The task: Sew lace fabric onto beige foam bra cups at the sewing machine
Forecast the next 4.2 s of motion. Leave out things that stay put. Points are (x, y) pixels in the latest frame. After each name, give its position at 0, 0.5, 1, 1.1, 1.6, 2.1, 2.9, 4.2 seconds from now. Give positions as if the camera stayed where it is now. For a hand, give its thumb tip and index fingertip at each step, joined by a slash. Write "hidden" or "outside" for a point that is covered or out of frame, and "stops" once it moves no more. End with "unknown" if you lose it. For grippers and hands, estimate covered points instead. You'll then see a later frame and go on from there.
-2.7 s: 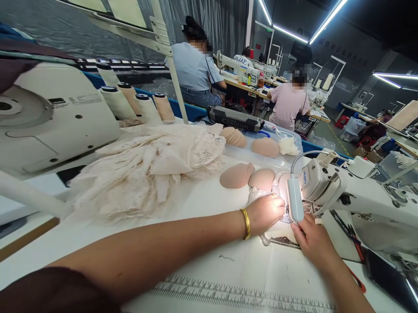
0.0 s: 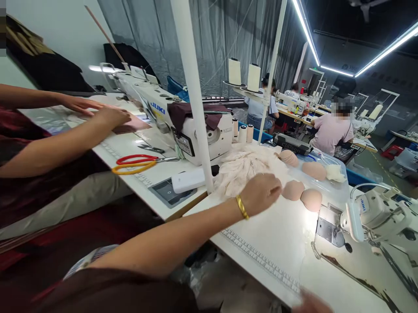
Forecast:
red thread snips: outside outside (396, 303) (368, 281) (341, 262) outside stops
cream lace piece: hidden (298, 299) (274, 261) (284, 260) (309, 247) (317, 261) (309, 245) (328, 241)
cream lace piece: hidden hidden hidden hidden (256, 252) (265, 195) stops
beige foam bra cup: (312, 199) (312, 199) (312, 199) (312, 199) (312, 199) (312, 199) (315, 196) (323, 229)
left hand: (281, 192)/(278, 197) (323, 304)/(319, 291) (315, 249)/(316, 237) (323, 263)/(321, 246) (300, 232)/(299, 222) (308, 247)/(305, 254) (316, 202)/(317, 200) (315, 227)/(312, 231)

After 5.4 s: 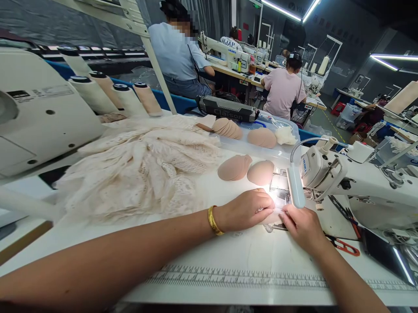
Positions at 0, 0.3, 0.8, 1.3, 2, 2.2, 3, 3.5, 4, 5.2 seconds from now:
red thread snips: (344, 246) (344, 246) (344, 246) (344, 246) (344, 246) (344, 246) (344, 246) (336, 243) (296, 237) (343, 230)
cream lace piece: (276, 214) (274, 213) (276, 217) (277, 217) (280, 213) (280, 213) (280, 199) (266, 206) (277, 232) (257, 230)
beige foam bra cup: (274, 210) (272, 210) (274, 215) (276, 215) (280, 206) (280, 207) (278, 196) (263, 206) (273, 242) (253, 262)
left hand: (273, 210)/(270, 219) (271, 216)/(264, 226) (269, 215)/(265, 224) (272, 219)/(266, 226) (284, 206)/(280, 208) (284, 205)/(279, 207) (280, 199)/(276, 201) (262, 202)/(268, 211) (272, 228)/(278, 229) (236, 280)/(238, 280)
right hand: (285, 214)/(285, 219) (299, 213)/(298, 218) (290, 224)/(283, 229) (289, 225)/(286, 229) (293, 213)/(287, 209) (293, 213)/(287, 210) (293, 213)/(288, 209) (340, 245)/(336, 236) (292, 249)/(297, 259) (283, 239)/(288, 216)

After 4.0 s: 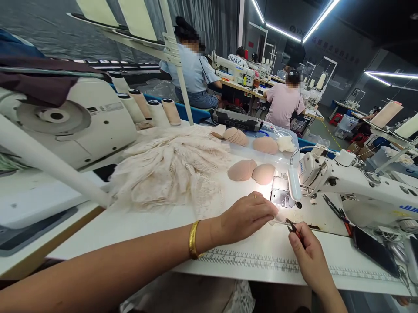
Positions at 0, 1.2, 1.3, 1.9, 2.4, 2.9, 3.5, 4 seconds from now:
red thread snips: (293, 229) (336, 226) stops
cream lace piece: (277, 219) (261, 218) (256, 219) (262, 243) (263, 237) (265, 234) (267, 225) (279, 241)
beige foam bra cup: (275, 217) (262, 232) (257, 233) (262, 241) (265, 236) (270, 231) (270, 226) (280, 220)
left hand: (273, 216)/(278, 216) (247, 250)/(247, 253) (257, 256)/(263, 274) (259, 233)/(269, 221) (261, 234)/(271, 219) (263, 207)/(269, 211) (271, 206)/(276, 209) (271, 227)/(270, 235)
right hand: (289, 235)/(293, 245) (282, 224)/(286, 208) (278, 233)/(282, 217) (287, 228)/(284, 208) (291, 232)/(288, 212) (280, 229)/(291, 211) (276, 248)/(290, 214) (293, 211)/(281, 214)

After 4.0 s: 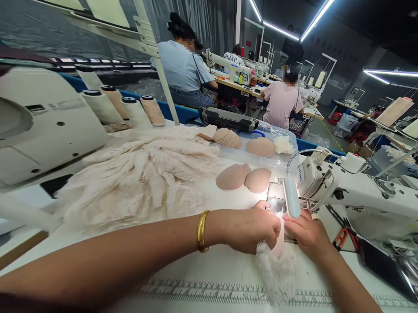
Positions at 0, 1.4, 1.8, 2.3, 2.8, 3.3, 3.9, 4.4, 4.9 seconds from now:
cream lace piece: (277, 265) (282, 244) (282, 240) (282, 226) (279, 220) (282, 223) (283, 224) (281, 220) (282, 220)
beige foam bra cup: (278, 237) (280, 227) (279, 224) (280, 218) (278, 217) (282, 222) (284, 224) (282, 218) (282, 218)
left hand: (267, 247)/(265, 259) (264, 226)/(267, 234) (263, 226)/(264, 230) (265, 214)/(268, 220) (266, 220)/(271, 220) (265, 238)/(270, 231) (262, 215)/(277, 226) (265, 209)/(271, 219) (264, 209)/(272, 218)
right hand: (293, 225)/(279, 229) (300, 224)/(290, 227) (299, 226)/(291, 232) (305, 217)/(295, 209) (293, 231)/(287, 218) (303, 220)/(293, 219) (299, 221)/(289, 221) (297, 219)/(287, 214) (302, 217)/(295, 211)

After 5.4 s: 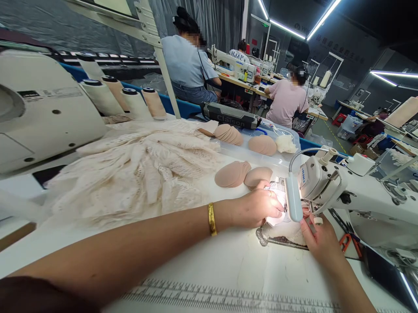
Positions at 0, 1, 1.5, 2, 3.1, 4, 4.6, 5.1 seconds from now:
cream lace piece: (282, 223) (277, 210) (278, 204) (276, 190) stops
cream lace piece: (178, 193) (178, 193) (178, 193) (178, 193) (248, 279) (243, 261) (240, 254) (227, 271)
beige foam bra cup: (282, 221) (278, 210) (278, 204) (276, 190) stops
beige foam bra cup: (258, 177) (258, 177) (258, 177) (258, 177) (258, 177) (258, 177) (246, 182) (244, 235)
left hand: (264, 212)/(272, 222) (275, 230)/(269, 229) (276, 224)/(270, 227) unknown
right hand: (303, 219)/(298, 215) (293, 236)/(284, 236) (293, 229)/(285, 227) (296, 222)/(288, 218) (250, 272)/(253, 252) (269, 226)/(267, 234) (279, 219)/(272, 222) (258, 255)/(260, 240)

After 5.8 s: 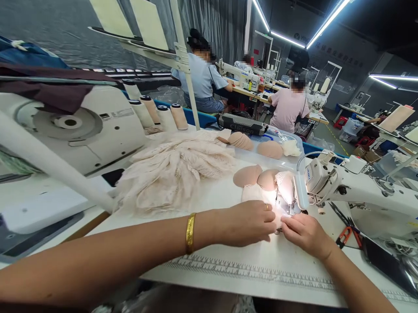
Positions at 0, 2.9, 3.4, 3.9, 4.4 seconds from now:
cream lace piece: (258, 200) (259, 202) (265, 201) (274, 211) (271, 196)
beige foam bra cup: (273, 218) (280, 219) (283, 216) (284, 215) (284, 203)
left hand: (267, 227)/(263, 232) (282, 220)/(279, 222) (287, 212)/(282, 215) (286, 209)/(284, 213) (286, 205)/(283, 207)
right hand: (288, 225)/(277, 231) (302, 222)/(300, 229) (300, 221)/(292, 218) (299, 219)/(292, 215) (324, 224)/(312, 217)

